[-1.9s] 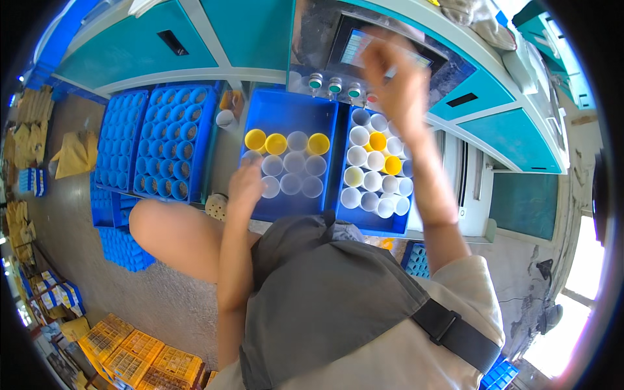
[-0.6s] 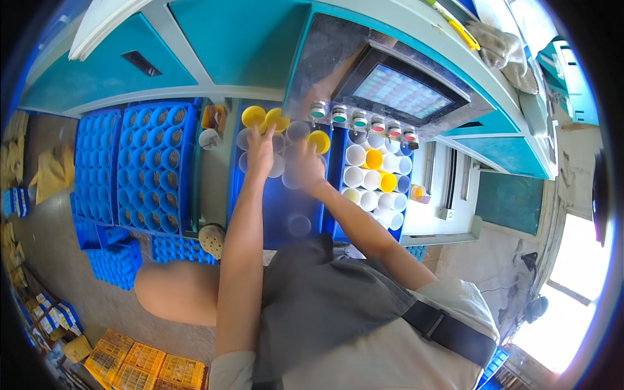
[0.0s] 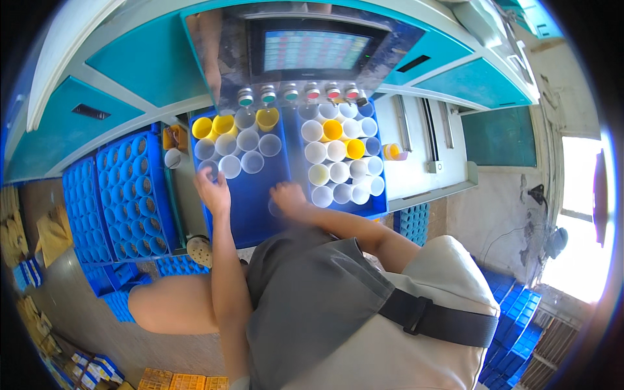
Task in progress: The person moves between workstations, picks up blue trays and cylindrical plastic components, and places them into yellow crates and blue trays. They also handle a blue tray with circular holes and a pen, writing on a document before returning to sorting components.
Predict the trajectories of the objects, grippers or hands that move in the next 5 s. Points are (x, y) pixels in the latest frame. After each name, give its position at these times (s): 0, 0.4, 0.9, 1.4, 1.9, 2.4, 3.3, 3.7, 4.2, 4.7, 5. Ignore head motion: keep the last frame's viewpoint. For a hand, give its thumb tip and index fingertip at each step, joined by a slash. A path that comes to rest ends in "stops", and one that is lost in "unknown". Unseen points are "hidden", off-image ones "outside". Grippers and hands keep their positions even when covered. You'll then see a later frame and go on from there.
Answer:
blue plastic tray: hidden hidden hidden hidden outside outside outside outside outside outside (216, 382)
translucent plastic cup: (208, 172) (218, 180) (208, 177) hidden hidden hidden hidden hidden hidden hidden hidden
translucent plastic cup: (278, 206) (315, 152) hidden hidden hidden hidden hidden hidden hidden hidden hidden
left hand: (222, 174)/(210, 168) (253, 175)/(236, 174) (226, 176)/(223, 168) (228, 257)/(218, 251) (312, 353)/(312, 351) (283, 380)/(284, 378) outside outside outside outside (199, 389)/(184, 389)
right hand: (279, 200)/(277, 194) (310, 155)/(314, 151) (320, 202)/(320, 198) (272, 238)/(266, 236) (230, 342)/(226, 340) (242, 386)/(238, 384) outside outside outside outside outside/(250, 388)

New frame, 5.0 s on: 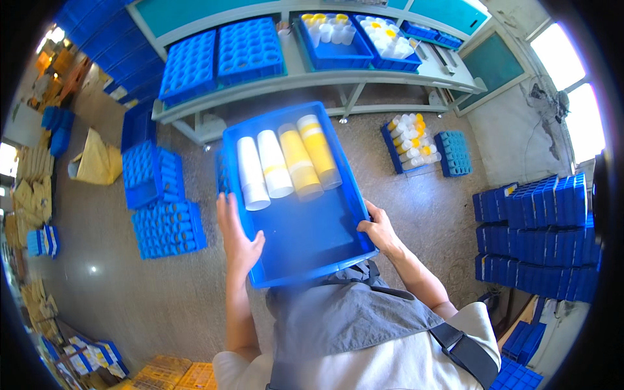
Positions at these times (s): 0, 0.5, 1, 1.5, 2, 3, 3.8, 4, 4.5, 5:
blue plastic tray: (295, 195) (303, 78) (257, 47) stops
stack of white cups: (252, 173) (268, 63) (321, 21) (340, 24) (332, 35) (335, 43) hidden hidden hidden hidden
stack of yellow and white cups: (319, 151) (319, 151) (319, 151) (319, 151) (319, 151) (319, 151) (259, 51) (257, 51) (324, 53) (314, 87)
left hand: (255, 231)/(234, 198) (258, 70)/(260, 55) (315, 32)/(309, 20) (334, 30)/(333, 20) (328, 34)/(327, 25) (324, 39)/(325, 35) (275, 42)/(273, 24) (274, 42)/(262, 30) (325, 18)/(311, 13) (316, 35)/(315, 31)
right hand: (360, 230)/(350, 203) (350, 92)/(343, 75) (324, 24)/(311, 30) (355, 40)/(339, 44) (331, 38)/(324, 42) (348, 45)/(340, 56) (357, 50)/(354, 62) (358, 49)/(353, 58) (321, 22)/(322, 13) (357, 44)/(358, 32)

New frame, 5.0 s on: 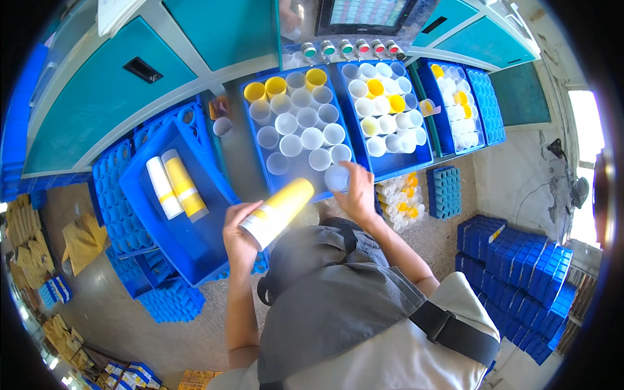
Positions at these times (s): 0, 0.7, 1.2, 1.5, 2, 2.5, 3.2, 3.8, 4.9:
stack of yellow and white cups: (277, 213) (303, 209) (316, 200) (287, 199) hidden hidden hidden hidden hidden
stack of yellow and clear cups: (184, 185) (184, 185) (184, 185) (184, 185) (184, 185) (199, 186) (391, 188) (397, 180) (331, 226)
translucent plastic cup: (337, 178) (300, 166) (300, 166) (300, 166) (300, 166) (300, 166) hidden hidden hidden
white plastic cup: hidden hidden hidden (339, 164) (305, 186) stops
yellow plastic cup: hidden hidden hidden hidden hidden hidden hidden (430, 159) (413, 157)
left hand: (263, 219)/(260, 203) (278, 209)/(278, 206) (300, 193)/(303, 183) (271, 199)/(275, 188) (241, 184)/(229, 168) (208, 201)/(191, 189) (394, 187)/(387, 185) (391, 185)/(387, 175) (325, 239)/(319, 233)
right hand: (332, 190)/(337, 167) (319, 203)/(324, 174) (331, 210)/(327, 175) (335, 179)/(340, 152) (303, 215)/(292, 186) (313, 207)/(315, 180) (425, 165)/(416, 155) (429, 168)/(432, 150) (381, 174)/(379, 151)

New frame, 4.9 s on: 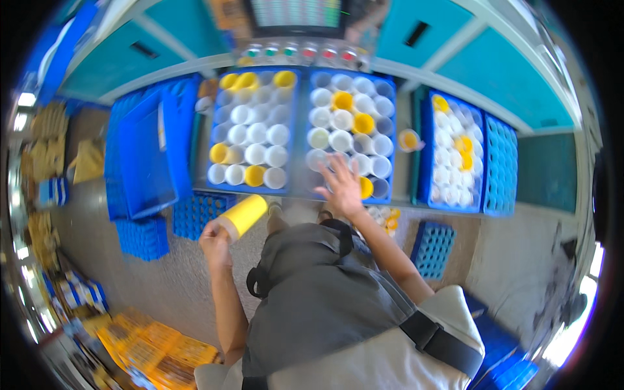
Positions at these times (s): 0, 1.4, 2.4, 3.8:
blue plastic tray: (156, 156) (157, 245) outside hidden
stack of yellow and clear cups: (241, 217) (145, 247) (145, 247) hidden
left hand: (226, 225)/(224, 217) (193, 284)/(193, 281) (189, 386)/(189, 384) (202, 348)/(203, 347)
right hand: (320, 192)/(321, 167) (225, 218)/(224, 215) (185, 347)/(183, 344) (257, 356)/(261, 351)

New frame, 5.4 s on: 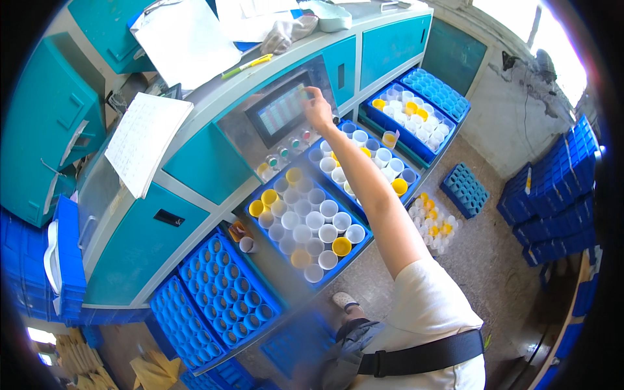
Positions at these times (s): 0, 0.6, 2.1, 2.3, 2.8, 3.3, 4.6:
bunch of blue cups with metal parts: hidden hidden (198, 358) (198, 358) (193, 360) outside hidden
bunch of blue cups with metal parts: hidden hidden (215, 349) (215, 349) (210, 349) outside hidden
left hand: (306, 362)/(306, 361) (298, 370)/(297, 366) (201, 347)/(191, 350) (197, 351)/(189, 356) (195, 360)/(194, 360) outside (233, 344)/(230, 343)
right hand: (304, 102)/(308, 91) (260, 321)/(254, 305) (172, 273)/(173, 271) (188, 321)/(186, 319) (218, 357)/(213, 350) outside (268, 338)/(251, 332)

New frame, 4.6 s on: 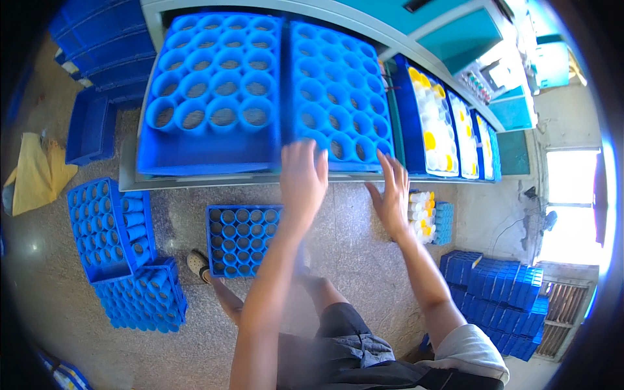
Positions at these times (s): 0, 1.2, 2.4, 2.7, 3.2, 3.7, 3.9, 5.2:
bunch of blue cups with metal parts: (310, 146) (99, 285) hidden hidden hidden hidden hidden hidden
bunch of blue cups with metal parts: (372, 151) (127, 272) hidden hidden hidden hidden hidden hidden
cluster of blue cups with metal parts: hidden hidden (325, 92) (310, 96) (375, 208) (269, 260) (258, 256) hidden
cluster of blue cups with metal parts: hidden hidden (374, 98) (362, 103) (429, 209) (298, 256) (294, 253) hidden
left hand: (321, 156)/(314, 152) (101, 285)/(100, 289) (330, 123)/(336, 82) (323, 105)/(324, 85) (384, 229)/(392, 204) (276, 269)/(277, 256) (263, 268)/(264, 250) (343, 87)/(347, 72)
right hand: (368, 186)/(377, 158) (136, 281)/(134, 274) (373, 149)/(378, 130) (351, 121)/(348, 89) (411, 236)/(418, 202) (298, 273)/(297, 253) (298, 267)/(300, 251) (377, 102)/(378, 89)

